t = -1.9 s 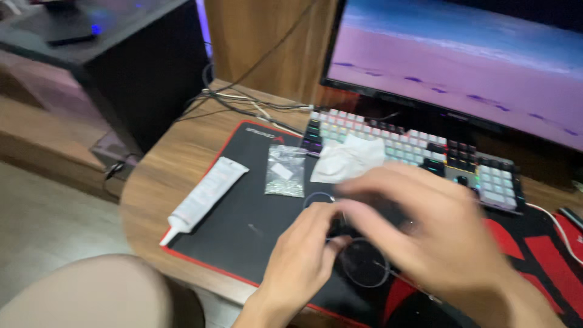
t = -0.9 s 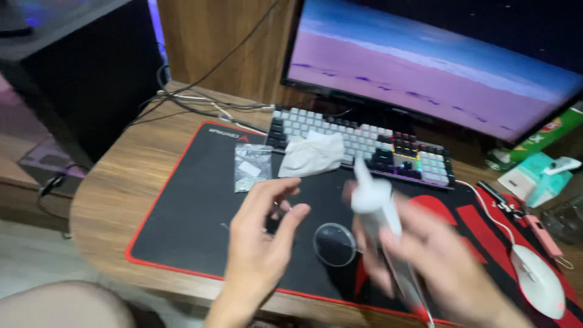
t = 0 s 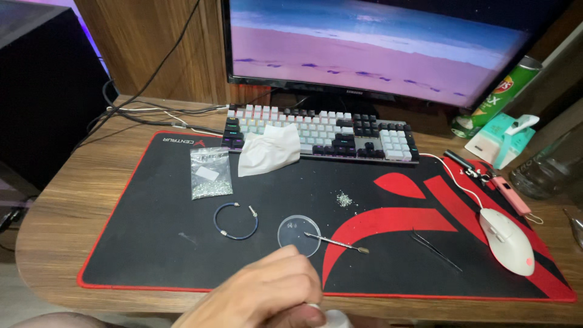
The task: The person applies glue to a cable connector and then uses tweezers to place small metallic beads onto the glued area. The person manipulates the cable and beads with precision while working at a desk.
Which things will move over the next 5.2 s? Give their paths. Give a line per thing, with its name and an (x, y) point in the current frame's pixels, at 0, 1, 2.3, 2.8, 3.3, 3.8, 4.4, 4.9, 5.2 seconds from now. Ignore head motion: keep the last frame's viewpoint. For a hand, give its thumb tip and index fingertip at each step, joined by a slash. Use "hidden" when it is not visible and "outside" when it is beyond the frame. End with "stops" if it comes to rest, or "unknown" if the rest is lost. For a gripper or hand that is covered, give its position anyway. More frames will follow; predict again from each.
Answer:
B-7000 glue tube: (335, 321) (337, 282) (345, 185) stops
white glue tube cap: hidden (249, 237) (252, 221) stops
left hand: (321, 308)/(301, 317) (249, 206)/(225, 249) (251, 203)/(249, 241) stops
right hand: (325, 310)/(311, 289) (330, 286)/(326, 280) (318, 209)/(314, 207) (317, 206)/(315, 206) stops

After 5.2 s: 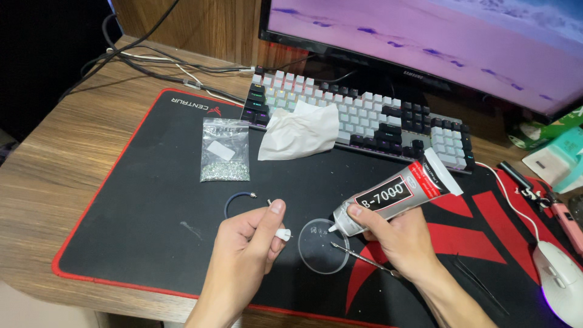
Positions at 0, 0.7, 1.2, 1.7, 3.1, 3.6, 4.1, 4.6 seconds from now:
B-7000 glue tube: (396, 194) (396, 192) (396, 192) (398, 192) (430, 222) (443, 221) (436, 226) (433, 220)
white glue tube cap: (282, 234) (284, 234) (284, 234) (284, 235) (317, 233) (322, 235) (322, 236) (314, 225)
left hand: (281, 202)/(268, 252) (282, 202)/(266, 252) (283, 203)/(269, 252) (283, 203)/(268, 254) (315, 233)/(311, 232) (320, 236)/(315, 237) (323, 238)/(322, 233) (312, 227)/(311, 225)
right hand: (353, 207)/(351, 206) (355, 206)/(352, 207) (354, 205)/(354, 209) (355, 205)/(350, 208) (382, 235)/(379, 190) (407, 231)/(372, 209) (391, 235)/(367, 209) (382, 223)/(363, 208)

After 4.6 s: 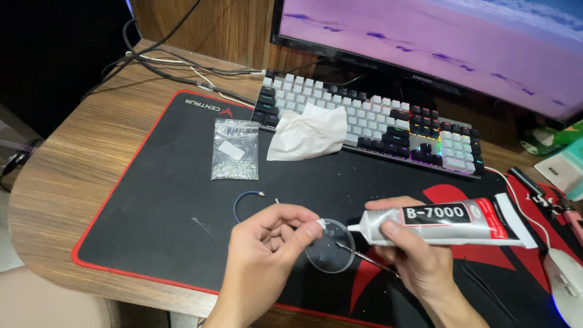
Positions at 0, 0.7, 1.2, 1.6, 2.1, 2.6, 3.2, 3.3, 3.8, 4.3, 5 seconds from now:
B-7000 glue tube: (439, 222) (412, 218) (443, 217) (431, 230) (430, 229) (428, 231) (427, 231) (425, 232) (416, 240) (422, 243) (423, 237)
white glue tube cap: (321, 224) (320, 225) (321, 224) (322, 224) (324, 226) (324, 226) (325, 227) (325, 228) (330, 235) (336, 239) (350, 277)
left hand: (319, 226)/(318, 223) (317, 225)/(318, 223) (316, 225)/(320, 223) (319, 227)/(320, 224) (320, 227)/(323, 227) (320, 228)/(323, 227) (320, 228)/(324, 227) (322, 230)/(324, 228) (320, 229)/(325, 239) (327, 237)/(330, 246) (345, 275)/(343, 269)
right hand: (388, 223)/(370, 209) (355, 219)/(348, 213) (401, 211)/(380, 193) (385, 231)/(366, 204) (383, 234)/(363, 208) (380, 235)/(360, 208) (380, 236)/(360, 208) (377, 237)/(358, 210) (363, 249)/(349, 218) (365, 253)/(350, 217) (378, 248)/(351, 224)

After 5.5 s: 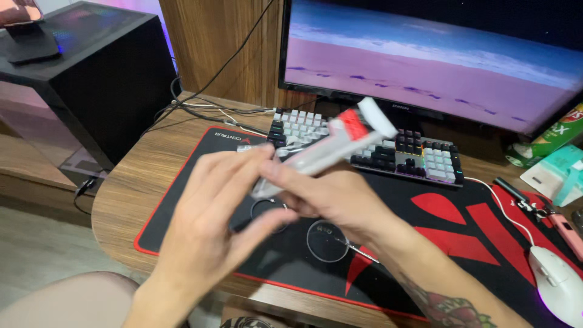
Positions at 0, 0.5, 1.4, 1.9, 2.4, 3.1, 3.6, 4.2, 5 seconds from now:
B-7000 glue tube: (323, 151) (188, 200) (192, 210) stops
blue cable loop with metal connectors: (271, 211) (271, 211) (269, 214) (268, 211) (294, 189) (299, 193) stops
black curved tweezers: (465, 278) (465, 278) (465, 278) (480, 251) (436, 258) (395, 242) (400, 246) (406, 239) (413, 242)
left hand: (293, 216)/(270, 158) (181, 231)/(161, 202) (288, 232)/(282, 229) (283, 227)/(278, 222) (309, 208)/(307, 203) (310, 210)/(308, 206) stops
right hand: (263, 166)/(287, 198) (348, 231)/(344, 211) (462, 285)/(468, 266) (481, 254)/(476, 253) (413, 255)/(410, 249) (400, 246)/(384, 220) (402, 251)/(388, 223) (405, 238)/(392, 220) (410, 240)/(397, 221)

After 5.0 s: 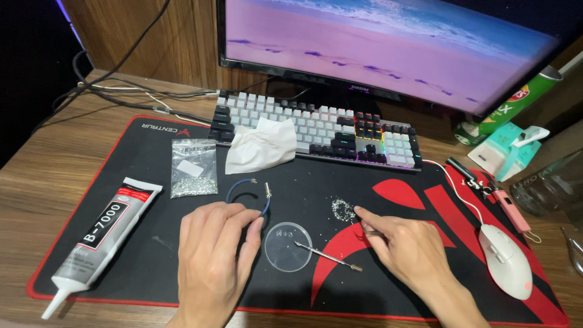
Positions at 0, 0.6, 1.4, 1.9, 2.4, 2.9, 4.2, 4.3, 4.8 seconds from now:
blue cable loop with metal connectors: (248, 196) (256, 197) (298, 216) (314, 237) (297, 241) (293, 233) (256, 200) (255, 197) (250, 196)
black curved tweezers: (375, 234) hidden hidden hidden (408, 242) (421, 253) (395, 238) (401, 226) (373, 235)
left hand: (258, 221)/(256, 217) (266, 230)/(263, 222) (287, 247)/(291, 247) (295, 259)/(299, 253) (322, 278)/(313, 277) (321, 283)/(309, 272) (270, 227)/(269, 225) (269, 225)/(268, 223) (264, 220)/(263, 218)
right hand: (371, 230)/(358, 211) (363, 227)/(376, 239) (361, 214)/(343, 204) (336, 219)/(315, 208) (343, 250)/(331, 246) (349, 255)/(345, 254) (412, 246)/(387, 226) (439, 257)/(397, 211) (365, 236)/(357, 237)

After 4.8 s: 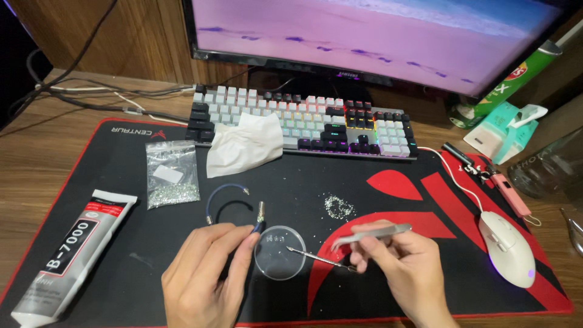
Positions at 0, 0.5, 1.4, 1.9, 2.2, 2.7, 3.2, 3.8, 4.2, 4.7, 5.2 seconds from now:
black curved tweezers: (372, 235) (378, 244) (367, 238) (357, 245) (356, 245) (357, 244) (321, 226) (327, 224) (319, 228) stops
right hand: (364, 237)/(355, 238) (357, 247)/(353, 233) (345, 240)/(344, 237) (339, 246)/(339, 248) (339, 246)/(339, 248) (337, 244)/(340, 254) (299, 233)/(302, 238) (306, 228)/(306, 232) (299, 233)/(300, 234) stops

